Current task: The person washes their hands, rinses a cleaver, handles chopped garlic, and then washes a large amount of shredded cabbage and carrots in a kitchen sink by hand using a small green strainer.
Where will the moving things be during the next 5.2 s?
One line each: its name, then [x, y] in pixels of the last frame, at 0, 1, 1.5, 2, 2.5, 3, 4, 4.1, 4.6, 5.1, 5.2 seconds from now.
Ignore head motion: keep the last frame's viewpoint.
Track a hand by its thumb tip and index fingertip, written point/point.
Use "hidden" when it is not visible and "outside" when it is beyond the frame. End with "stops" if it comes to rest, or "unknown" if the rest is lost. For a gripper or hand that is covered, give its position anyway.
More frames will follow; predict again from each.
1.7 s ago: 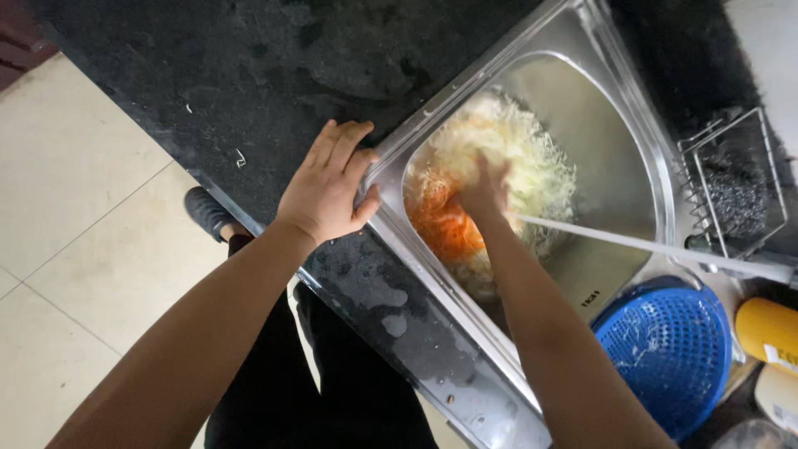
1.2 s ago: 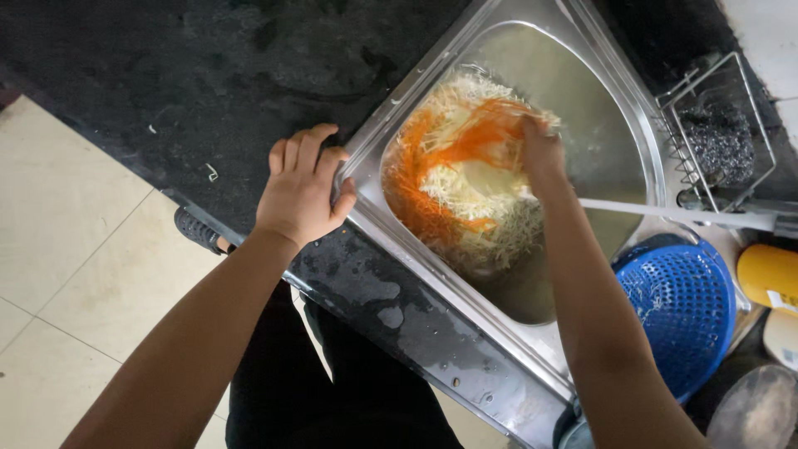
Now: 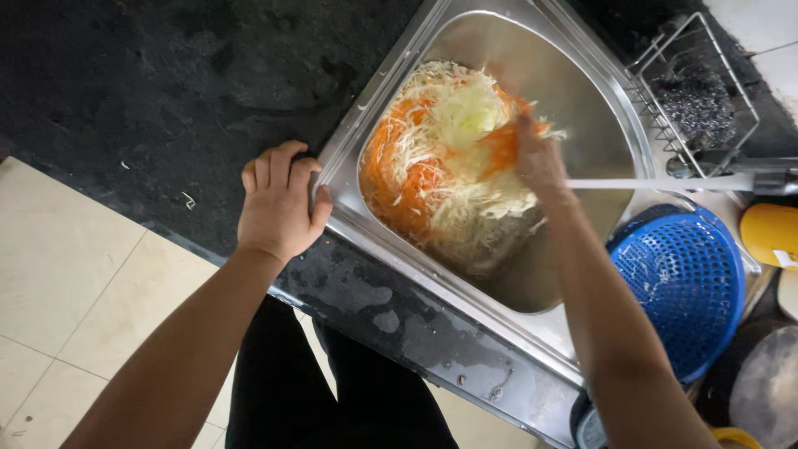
pile of shredded cabbage and carrots: [451, 162] [452, 167] [446, 162] [450, 168] [447, 159] [447, 170] [460, 173] [460, 167] [460, 178] [460, 176] [459, 172]
right hand: [514, 123]/[514, 142] [445, 157]/[451, 127] [513, 143]/[504, 145] [510, 193]/[502, 189] [463, 191]/[465, 181] [490, 176]/[506, 153] [413, 146]/[445, 114] [385, 180]/[400, 142] [426, 161]/[443, 136] [417, 170]/[434, 141] [394, 196]/[398, 169]

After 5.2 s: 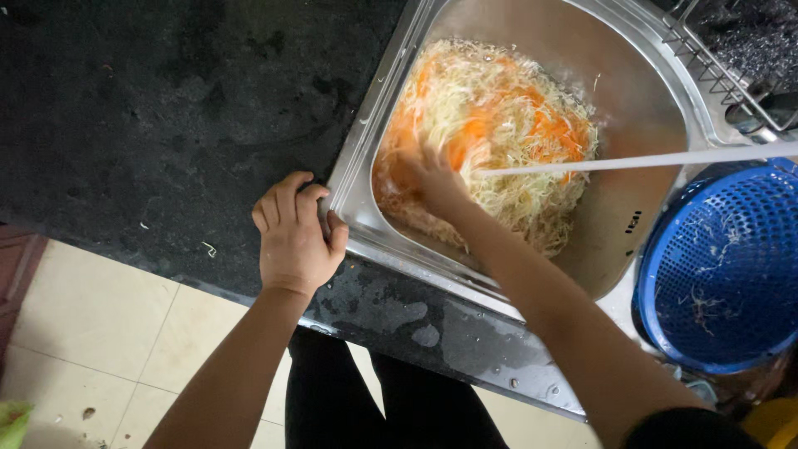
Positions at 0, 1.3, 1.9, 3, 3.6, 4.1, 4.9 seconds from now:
pile of shredded cabbage and carrots: [484, 143] [479, 151] [472, 156] [465, 149] [475, 143] [486, 144] [480, 141]
right hand: [423, 188]/[419, 159] [464, 182]/[480, 178] [481, 146]/[506, 134] [534, 96]/[541, 107] [483, 137]/[495, 145] [442, 182]/[450, 144] [466, 130]/[460, 106]

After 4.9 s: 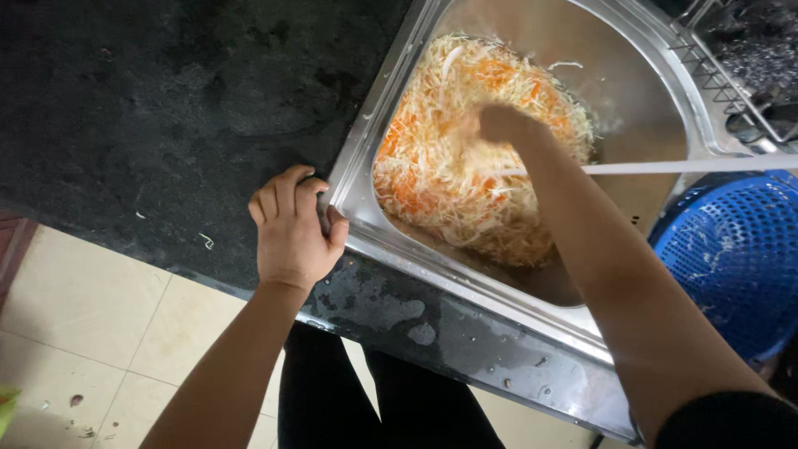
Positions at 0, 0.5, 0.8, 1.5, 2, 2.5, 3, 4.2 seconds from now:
right hand: [468, 135]/[463, 109] [415, 225]/[384, 173] [399, 183]/[397, 143] [465, 164]/[483, 140] [467, 178]/[467, 160] [449, 150]/[495, 122] [456, 173]/[469, 145] [494, 145]/[504, 158]

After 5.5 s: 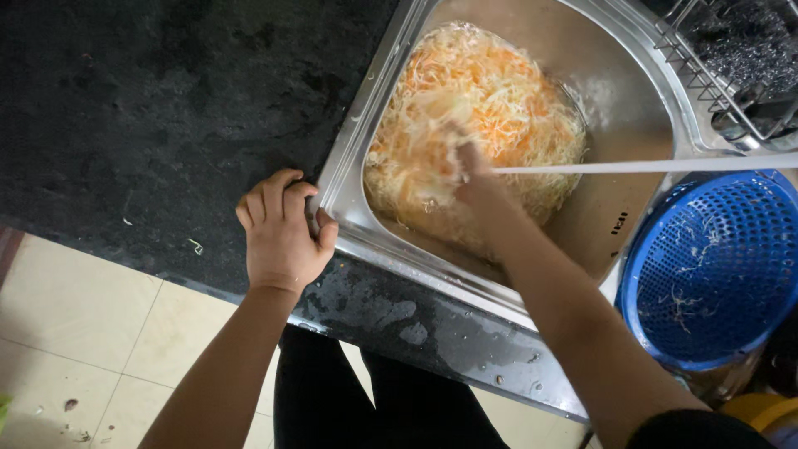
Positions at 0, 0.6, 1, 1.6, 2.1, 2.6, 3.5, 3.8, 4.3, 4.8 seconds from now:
pile of shredded cabbage and carrots: [471, 135] [480, 149] [474, 152] [478, 150] [482, 149] [475, 149] [476, 140] [470, 142] [478, 142] [475, 153]
right hand: [465, 121]/[460, 128] [397, 130]/[422, 105] [419, 171]/[438, 126] [447, 197]/[448, 170] [427, 187]/[434, 159] [513, 138]/[518, 129] [470, 215]/[464, 179] [482, 183]/[503, 170] [449, 205]/[463, 173] [454, 184]/[474, 149]

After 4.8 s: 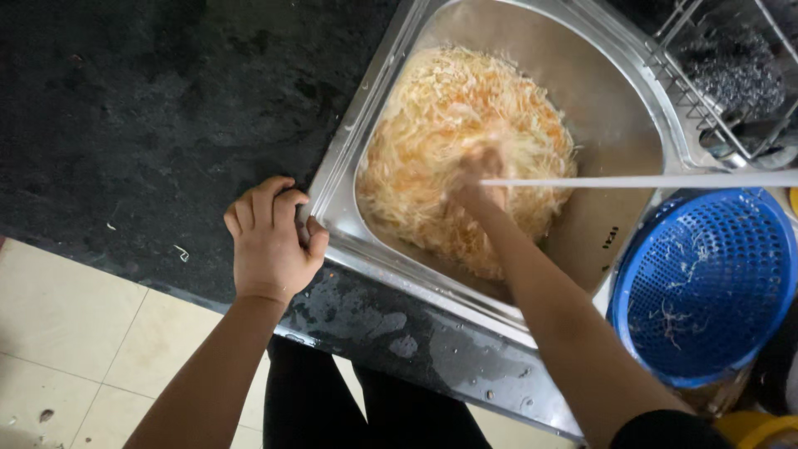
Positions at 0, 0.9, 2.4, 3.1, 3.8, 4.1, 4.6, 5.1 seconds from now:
right hand: [442, 188]/[463, 153] [436, 209]/[429, 183] [474, 169]/[468, 149] [508, 171]/[506, 174] [442, 151]/[440, 143] [493, 188]/[495, 124] [441, 54]/[447, 53] [457, 201]/[439, 165]

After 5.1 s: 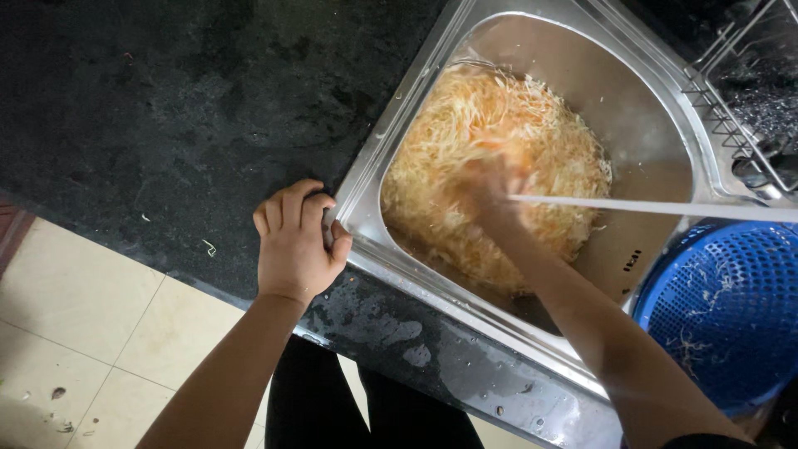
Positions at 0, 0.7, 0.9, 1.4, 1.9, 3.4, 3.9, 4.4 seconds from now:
handful of shredded cabbage and carrots: hidden hidden hidden hidden [522, 252] [741, 399] stops
left hand: [338, 226]/[328, 205] [337, 223]/[329, 199] [337, 222]/[329, 199] [336, 223]/[330, 199] [342, 223]/[334, 201] [348, 244]/[336, 223] [343, 247]/[329, 218] [263, 189]/[247, 167]
right hand: [473, 221]/[458, 183] [439, 164]/[453, 123] [458, 210]/[470, 154] [474, 244]/[465, 185] [511, 225]/[544, 199] [576, 186]/[577, 178] [571, 158]/[570, 152] [506, 160]/[511, 154]

